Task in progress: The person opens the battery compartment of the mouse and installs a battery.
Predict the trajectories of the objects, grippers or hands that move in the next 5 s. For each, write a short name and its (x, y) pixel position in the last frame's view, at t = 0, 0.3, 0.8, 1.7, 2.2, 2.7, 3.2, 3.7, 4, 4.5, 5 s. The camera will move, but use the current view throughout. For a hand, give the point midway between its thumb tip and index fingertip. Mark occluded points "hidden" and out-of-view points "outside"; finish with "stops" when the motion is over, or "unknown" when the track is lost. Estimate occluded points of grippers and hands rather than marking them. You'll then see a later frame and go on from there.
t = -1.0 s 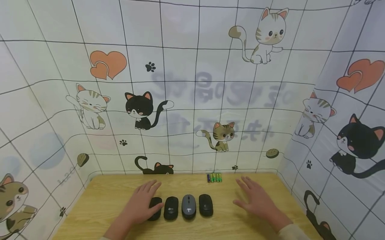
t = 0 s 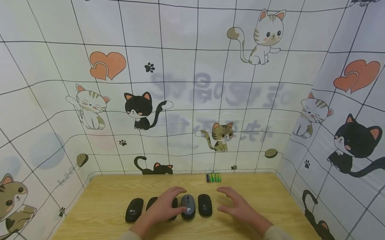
black wireless mouse: (205, 205) (205, 205) (205, 205) (205, 206) (206, 205) (206, 199) (204, 196) (201, 196) (199, 192) (200, 191) (200, 199)
left hand: (189, 200) (199, 202) (206, 204) (207, 209) (208, 207) (209, 201) (205, 197) (201, 196) (200, 192) stops
right hand: (220, 198) (216, 200) (211, 203) (209, 209) (209, 207) (210, 200) (208, 197) (205, 197) (204, 192) stops

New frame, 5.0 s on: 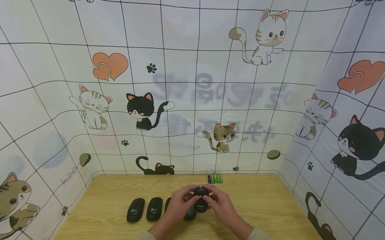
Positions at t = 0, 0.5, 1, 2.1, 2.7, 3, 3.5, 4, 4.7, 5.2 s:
black wireless mouse: (201, 199) (201, 202) (200, 202) (199, 205) (199, 206) (199, 206) (200, 207) (199, 207) stops
left hand: (202, 192) (201, 192) (201, 194) (201, 198) (202, 198) (202, 198) (202, 199) (202, 199) stops

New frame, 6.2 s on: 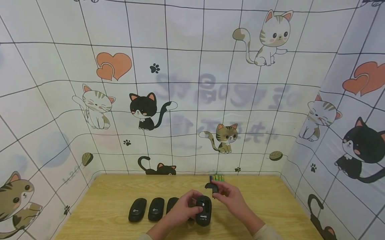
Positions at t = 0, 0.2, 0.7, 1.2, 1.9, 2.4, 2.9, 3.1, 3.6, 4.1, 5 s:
black battery cover: (212, 187) (215, 186) (221, 185) (225, 185) (226, 186) (227, 188) (227, 188) (227, 188) (227, 190) stops
right hand: (215, 188) (217, 188) (223, 187) (228, 186) (228, 187) (229, 189) (228, 189) (228, 189) (228, 191) (228, 191) (230, 187)

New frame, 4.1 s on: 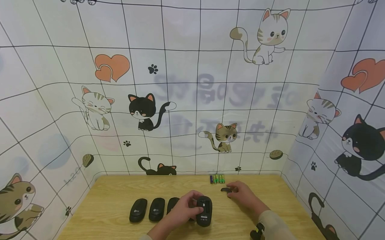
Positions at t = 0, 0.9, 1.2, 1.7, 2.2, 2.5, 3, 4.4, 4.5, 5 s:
right hand: (229, 190) (231, 187) (230, 182) (227, 177) (225, 177) (225, 177) (224, 179) (227, 179) (227, 179) (223, 180)

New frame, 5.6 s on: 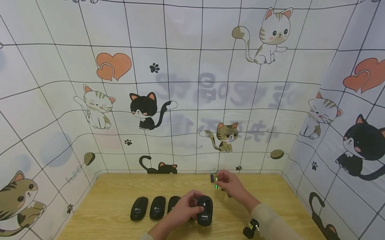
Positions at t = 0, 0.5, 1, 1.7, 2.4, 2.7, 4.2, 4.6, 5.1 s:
green AA battery: (217, 183) (213, 187) (212, 190) (209, 196) (208, 200) stops
right hand: (218, 180) (215, 184) (213, 187) (210, 194) (209, 197) stops

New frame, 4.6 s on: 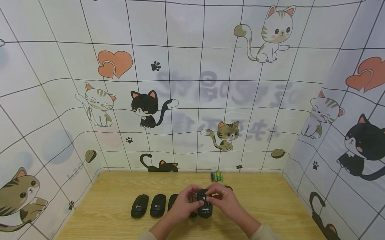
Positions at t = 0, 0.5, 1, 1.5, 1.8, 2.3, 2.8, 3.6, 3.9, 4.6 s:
black wireless mouse: (205, 203) (205, 203) (204, 203) (205, 203) (205, 203) (205, 203) (206, 203) (205, 201) (205, 200) (210, 196)
green AA battery: (208, 199) (208, 199) (208, 199) (209, 199) (209, 199) (209, 199) (209, 199) (209, 195) (208, 195) (213, 192)

